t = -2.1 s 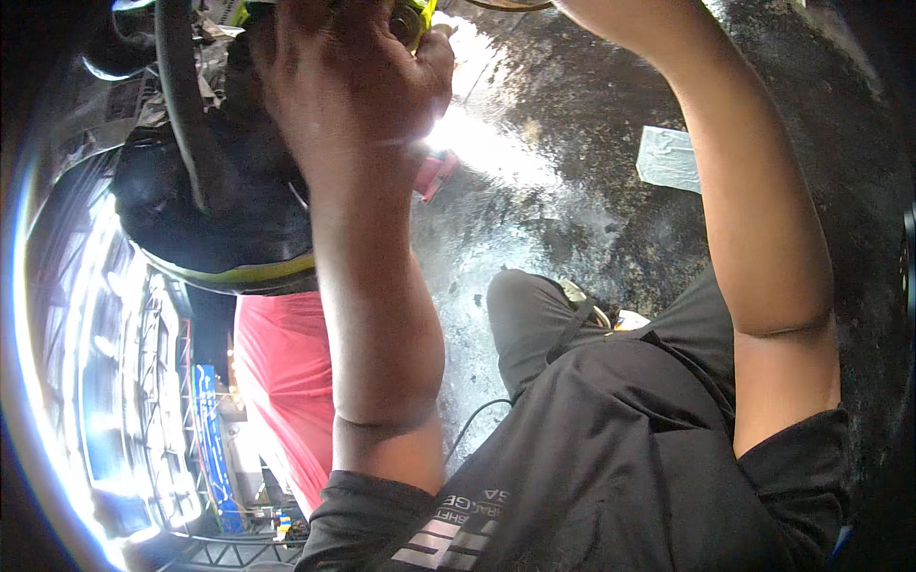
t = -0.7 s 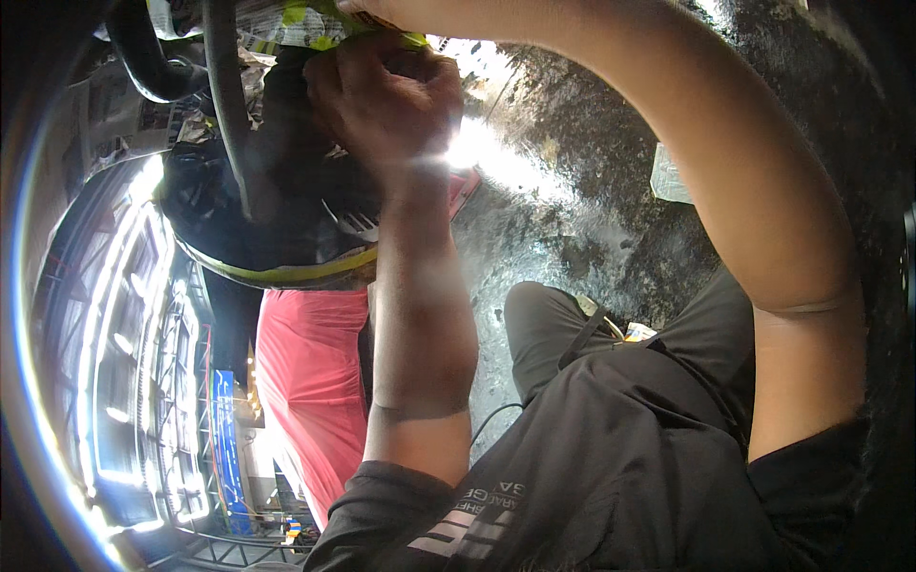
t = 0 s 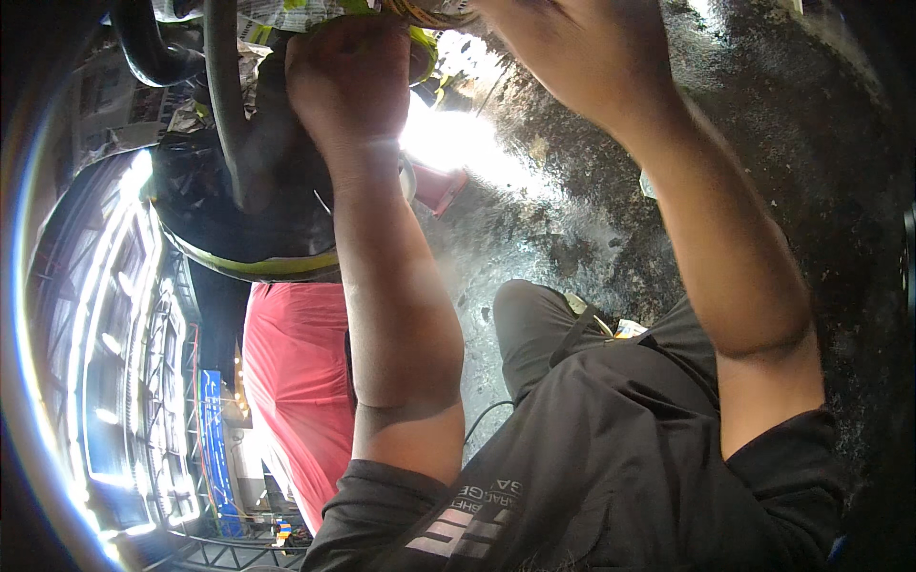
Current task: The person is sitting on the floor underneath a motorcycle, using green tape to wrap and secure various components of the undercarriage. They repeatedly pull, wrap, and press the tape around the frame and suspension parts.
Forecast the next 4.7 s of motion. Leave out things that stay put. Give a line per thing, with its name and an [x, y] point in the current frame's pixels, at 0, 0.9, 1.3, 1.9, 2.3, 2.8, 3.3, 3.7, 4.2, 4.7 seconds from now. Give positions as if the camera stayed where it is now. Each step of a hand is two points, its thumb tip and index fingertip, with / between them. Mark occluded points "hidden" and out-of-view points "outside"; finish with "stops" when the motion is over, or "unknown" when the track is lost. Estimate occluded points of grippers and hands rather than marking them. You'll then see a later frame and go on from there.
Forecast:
roll of green masking tape: [429, 11] [514, 35] [518, 32] [538, 46] [534, 45] [535, 47] [536, 60] [530, 74] stops
left hand: [392, 21]/[385, 26] [444, 3]/[426, 20] [422, 1]/[412, 2] [444, 44]/[435, 35] [440, 38]/[424, 31] [438, 39]/[426, 30] [425, 37]/[414, 30] [438, 27]/[431, 25] [436, 54]/[434, 44] [445, 37]/outside
right hand: outside [440, 55]/[436, 41] [459, 37]/[446, 28] [456, 59]/[451, 42] [454, 57]/[452, 38] [446, 71]/[441, 48] [426, 88]/[421, 58] [433, 106]/[418, 89] [428, 88]/[407, 68] [429, 89]/[412, 72]

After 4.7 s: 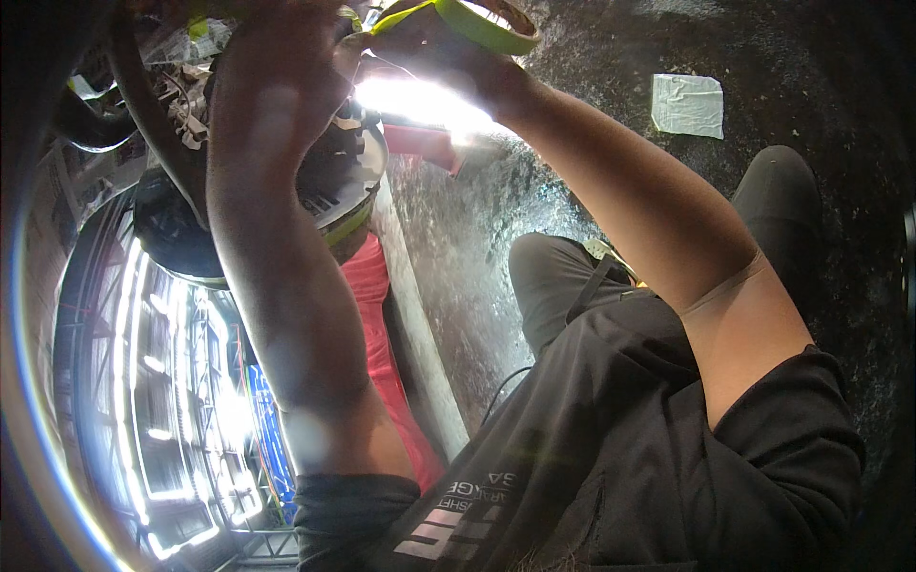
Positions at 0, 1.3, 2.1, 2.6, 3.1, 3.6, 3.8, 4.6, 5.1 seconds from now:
roll of green masking tape: [487, 23] outside [433, 57] [458, 31] outside outside outside outside outside
left hand: [357, 18]/outside [380, 44]/[268, 94] [400, 26]/[299, 67] [417, 20]/[294, 66] [422, 11]/[352, 14] [416, 11]/outside [414, 11]/[390, 2] outside/[315, 29] [419, 9]/[327, 30]
right hand: [384, 67]/[361, 55] [387, 29]/[377, 17] [472, 19]/outside [447, 18]/outside outside outside outside outside outside

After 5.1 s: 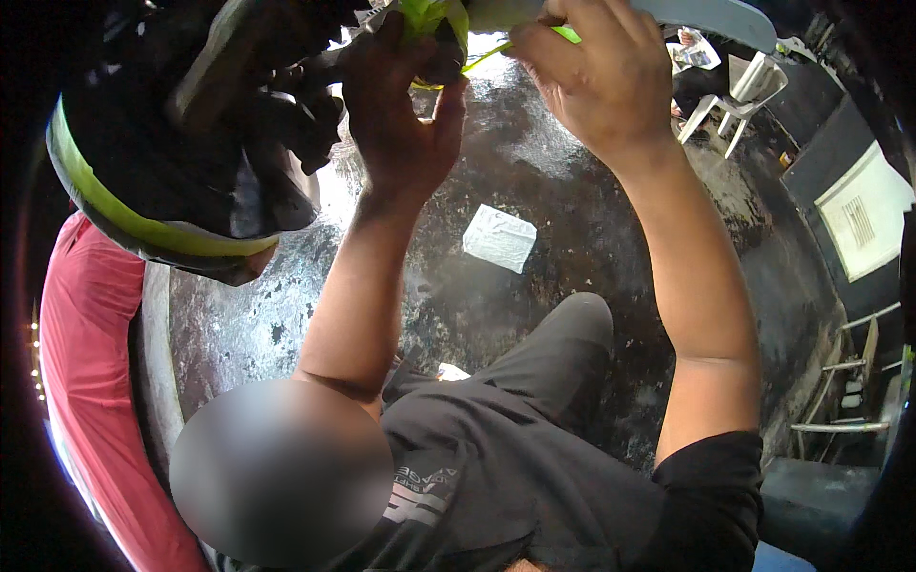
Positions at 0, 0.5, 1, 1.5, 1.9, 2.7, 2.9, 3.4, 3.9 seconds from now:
roll of green masking tape: [564, 34] [538, 84] [520, 120] [502, 156] [490, 176] [480, 197] [482, 190] [484, 203] [477, 188]
left hand: [461, 81]/[421, 33] [466, 84]/[416, 20] [439, 116]/[409, 92] [448, 107]/[453, 102] [472, 128]/[483, 113] [494, 107]/[494, 96] [495, 94]/[497, 88] [494, 109]/[497, 91] [494, 99]/[494, 93]
right hand: [541, 53]/[543, 47] [539, 59]/[552, 54] [502, 103]/[518, 94] [492, 143]/[504, 122] [493, 168]/[498, 148] [505, 91]/[512, 92] [505, 90]/[515, 86] [498, 90]/[507, 91] [505, 99]/[512, 96]

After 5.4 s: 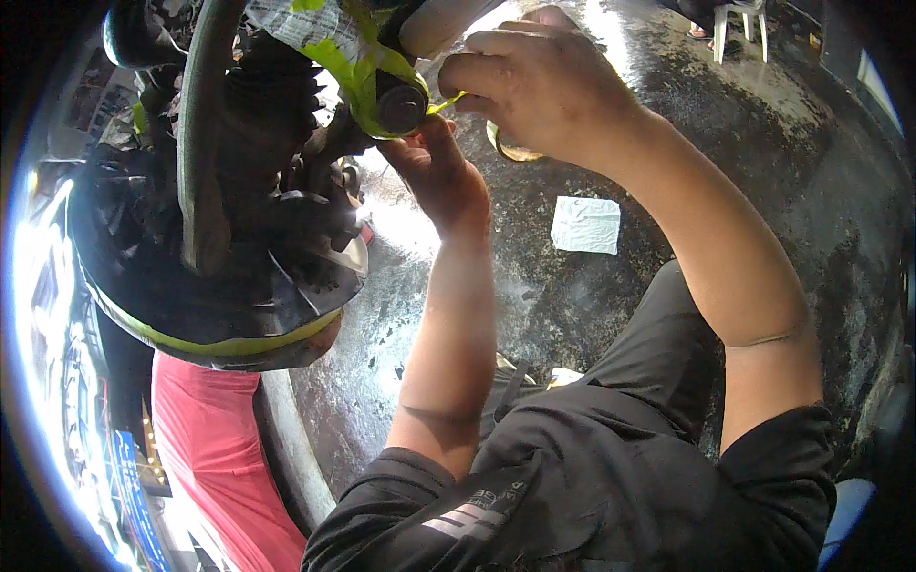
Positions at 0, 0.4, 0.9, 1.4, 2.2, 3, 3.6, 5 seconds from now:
roll of green masking tape: [515, 139] [513, 107] [491, 89] hidden hidden hidden hidden hidden
left hand: [418, 117]/[401, 106] [485, 172]/[458, 161] [397, 135]/[413, 95] [383, 127]/[396, 111] [401, 109]/[322, 58] [453, 85]/[367, 68] [480, 79]/[431, 58] [452, 126]/[327, 114]
right hand: [471, 102]/[460, 84] [499, 105]/[480, 85] [478, 86]/[468, 62] [475, 99]/[463, 82] [456, 91]/[452, 60] [489, 27]/[484, 9] [440, 29]/[435, 21] [471, 14]/[476, 13]

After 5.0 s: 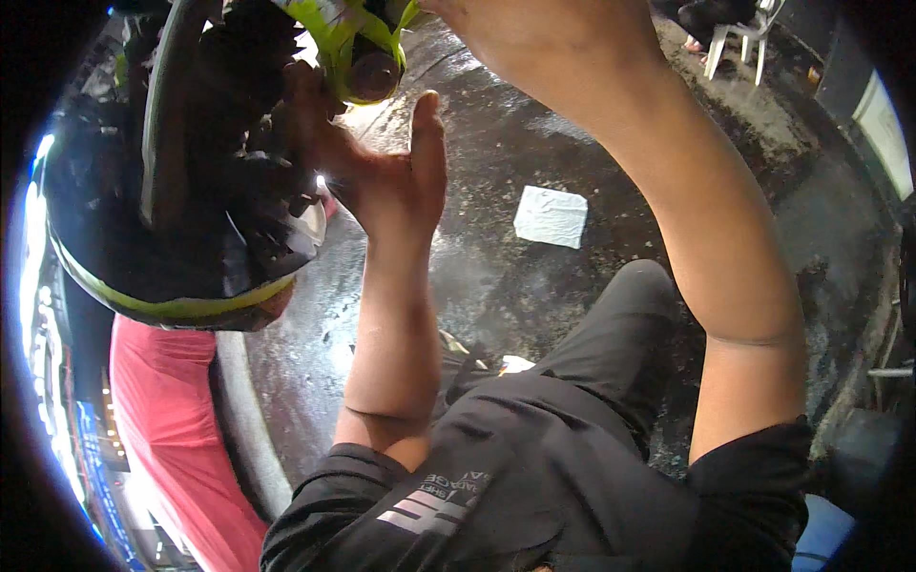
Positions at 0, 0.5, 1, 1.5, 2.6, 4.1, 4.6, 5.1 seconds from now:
roll of green masking tape: hidden hidden [539, 111] [503, 17] [480, 102] [553, 293] [563, 297] [565, 295]
torn strip of green tape: hidden hidden hidden hidden [445, 37] [480, 70] [494, 106] [545, 218]
left hand: [429, 99]/[305, 74] [408, 83]/[299, 44] [424, 101]/[313, 48] [435, 68]/[315, 39] [422, 43]/[342, 22] [426, 90]/[452, 68] [426, 200]/[440, 187] [468, 248]/[462, 227]
right hand: outside [500, 19]/[511, 11] [517, 80]/[534, 73] [486, 17]/[497, 1] [486, 110]/[496, 113] [541, 281]/[546, 276] [549, 286]/[556, 277] [553, 285]/[559, 276]

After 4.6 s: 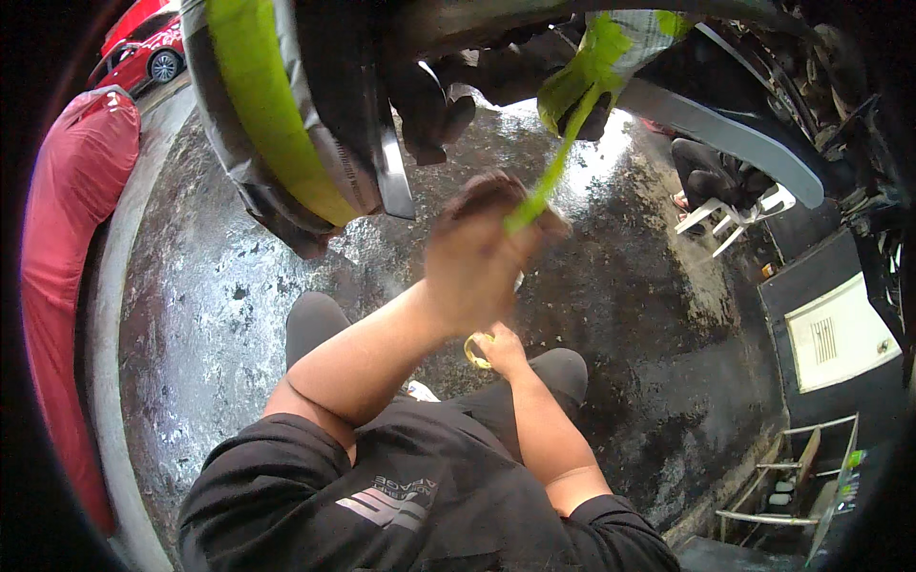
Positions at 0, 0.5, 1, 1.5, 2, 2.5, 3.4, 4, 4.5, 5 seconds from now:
roll of green masking tape: [481, 350] [485, 349] [466, 313] [477, 294] [488, 320] [530, 289] [586, 175] [594, 168] [605, 152] [587, 154]
torn strip of green tape: [551, 172] [497, 275] [390, 301] stops
left hand: [541, 234]/[540, 226] [449, 271]/[456, 250] [466, 344]/[459, 308] [472, 330]/[468, 321] [462, 293]/[470, 308] [513, 316]/[485, 251] [616, 251]/[591, 178] [632, 235]/[608, 163] [619, 174]/[621, 156] [604, 185]/[597, 151]
right hand: [475, 335]/[482, 330] [479, 336]/[487, 330] [484, 351]/[489, 300] [532, 313]/[554, 273] [525, 317]/[525, 300] [550, 269]/[562, 265] [622, 104]/[637, 99] [636, 68]/[647, 71] [635, 61]/[637, 56] [637, 60]/[637, 68]

